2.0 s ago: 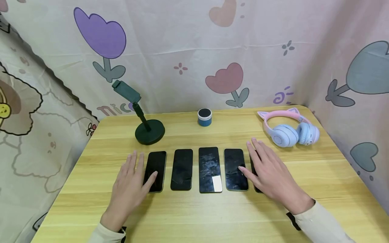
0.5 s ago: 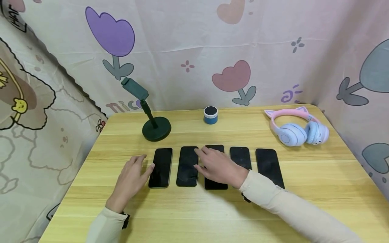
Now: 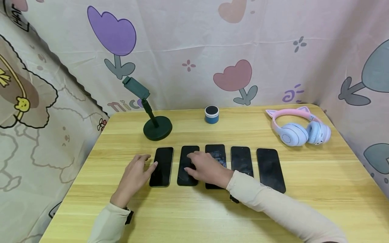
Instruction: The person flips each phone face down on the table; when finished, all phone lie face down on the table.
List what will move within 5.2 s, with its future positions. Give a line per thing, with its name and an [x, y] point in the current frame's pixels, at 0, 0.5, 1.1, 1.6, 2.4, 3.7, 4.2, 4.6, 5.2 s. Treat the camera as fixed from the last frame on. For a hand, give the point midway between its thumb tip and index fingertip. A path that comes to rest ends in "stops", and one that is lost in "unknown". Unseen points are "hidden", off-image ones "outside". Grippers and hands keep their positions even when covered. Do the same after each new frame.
left hand: [148, 161] [150, 164] [152, 166] [151, 166] [150, 165] [149, 157] [151, 156] [154, 156] [157, 156]
right hand: [181, 164] [172, 164] [168, 166] [165, 169] [165, 166] [158, 157] stops

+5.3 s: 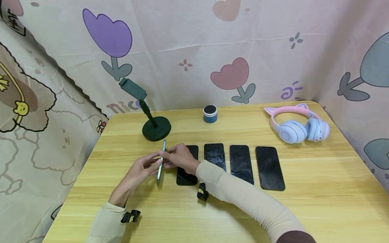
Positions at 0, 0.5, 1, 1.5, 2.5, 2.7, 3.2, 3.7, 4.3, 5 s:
left hand: [156, 157] [159, 159] [158, 162] [155, 165] [159, 159] [162, 159] [170, 160] [176, 164] [177, 166] [173, 161]
right hand: [155, 155] [158, 156] [162, 161] [164, 167] [171, 161] [174, 159] [186, 157] [190, 165] [188, 165] [185, 163]

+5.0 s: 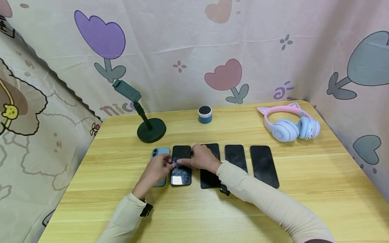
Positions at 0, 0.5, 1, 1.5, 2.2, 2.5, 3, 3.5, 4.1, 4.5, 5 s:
left hand: [169, 162] [166, 161] [166, 158] [167, 157] [173, 157] [176, 157] [179, 158] [181, 162] [177, 164] [176, 162] [183, 161]
right hand: [180, 163] [178, 162] [178, 155] [176, 155] [175, 155] [174, 155] [178, 158] [182, 160] [184, 165] [184, 165] [193, 159]

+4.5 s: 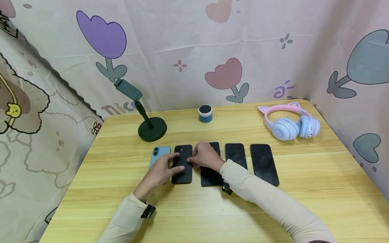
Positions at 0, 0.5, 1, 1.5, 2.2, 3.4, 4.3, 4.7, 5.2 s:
left hand: [177, 161] [183, 159] [196, 160] [198, 166] [199, 163] [198, 152] [205, 150] [207, 151] [209, 154]
right hand: [185, 164] [193, 157] [207, 153] [213, 154] [212, 157] [206, 154] [203, 149] stops

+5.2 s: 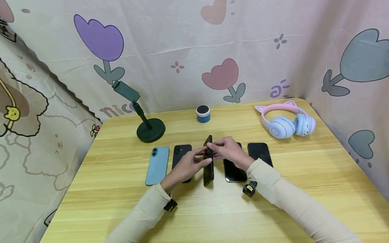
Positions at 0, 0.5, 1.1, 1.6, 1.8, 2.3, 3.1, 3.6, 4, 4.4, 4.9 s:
left hand: [207, 153] [207, 156] [203, 159] [201, 159] [200, 158] [212, 156] [223, 172] [224, 169] [225, 166] [224, 159] [223, 158]
right hand: [203, 147] [207, 149] [209, 154] [210, 157] [212, 155] [229, 149] [238, 157] [237, 157] [234, 160] [231, 155] [227, 155]

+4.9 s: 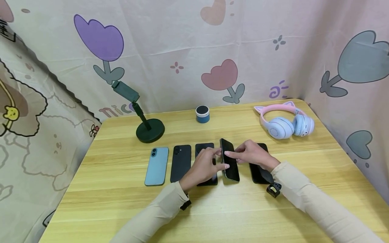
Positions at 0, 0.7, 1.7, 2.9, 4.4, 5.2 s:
left hand: [223, 158] [227, 158] [233, 162] [227, 174] [248, 173] [251, 169]
right hand: [226, 155] [221, 154] [229, 152] [233, 159] [264, 158] [260, 159]

